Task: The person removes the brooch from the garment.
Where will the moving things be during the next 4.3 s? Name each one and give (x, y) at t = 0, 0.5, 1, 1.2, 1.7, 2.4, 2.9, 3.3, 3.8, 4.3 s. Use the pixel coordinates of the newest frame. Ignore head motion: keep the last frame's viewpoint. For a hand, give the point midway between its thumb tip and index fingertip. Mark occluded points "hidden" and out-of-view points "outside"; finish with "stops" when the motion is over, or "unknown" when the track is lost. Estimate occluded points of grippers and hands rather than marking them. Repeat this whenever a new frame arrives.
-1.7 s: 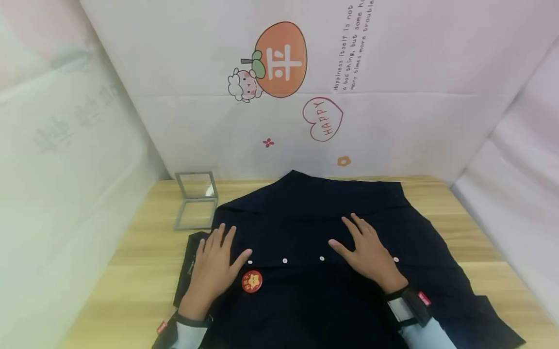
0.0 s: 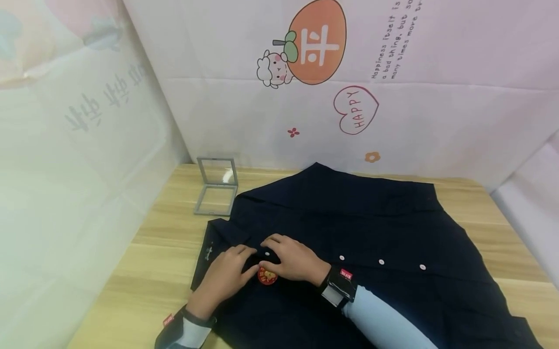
left hand: (264, 259) (265, 267) (265, 270) (265, 271) (265, 273) (265, 273) stops
right hand: (266, 255) (264, 265) (266, 268) (267, 269) (267, 277) (268, 275) (271, 279) stops

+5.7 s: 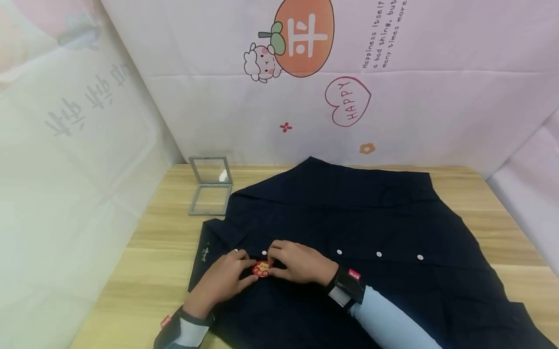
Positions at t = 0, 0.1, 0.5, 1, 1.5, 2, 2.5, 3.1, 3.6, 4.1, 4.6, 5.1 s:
right hand: (276, 272) (276, 272) (275, 277) (273, 276) (271, 272) (270, 268) (268, 269) (265, 268) stops

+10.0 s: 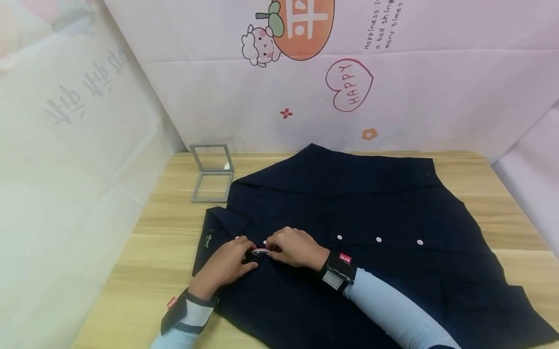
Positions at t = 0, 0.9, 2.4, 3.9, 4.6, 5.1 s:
round red brooch: (262, 251) (265, 250) (288, 233) (347, 201) (325, 181) (327, 183)
left hand: (263, 259) (261, 259) (274, 241) (346, 202) (323, 187) (325, 190)
right hand: (273, 255) (277, 254) (301, 236) (363, 199) (353, 183) (348, 187)

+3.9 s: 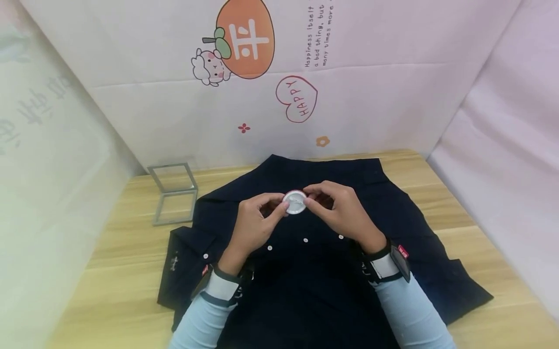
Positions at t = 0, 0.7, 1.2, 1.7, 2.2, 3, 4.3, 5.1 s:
round red brooch: (295, 202) (272, 185) (274, 186) (279, 189) (281, 189) (288, 194) stops
left hand: (293, 202) (271, 191) (272, 193) (275, 194) (278, 193) (283, 197) stops
right hand: (310, 198) (297, 184) (293, 188) (294, 188) (290, 191) (291, 195) stops

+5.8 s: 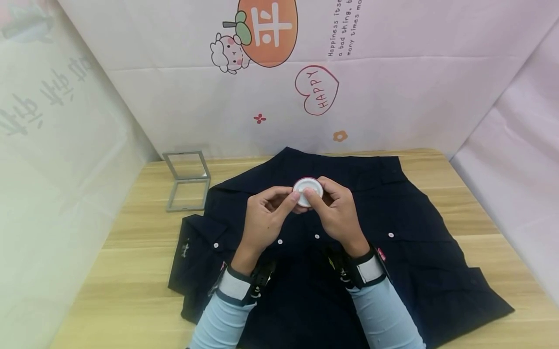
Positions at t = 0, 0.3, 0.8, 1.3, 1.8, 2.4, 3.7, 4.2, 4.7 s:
round red brooch: (307, 192) (307, 192) (308, 192) (308, 191) (307, 191) (305, 190) (313, 208) (311, 213) (311, 215)
left hand: (303, 195) (303, 195) (304, 194) (304, 194) (304, 194) (300, 193) (310, 212) (308, 219) (310, 222)
right hand: (310, 193) (310, 192) (310, 192) (310, 192) (310, 192) (308, 194) (330, 211) stops

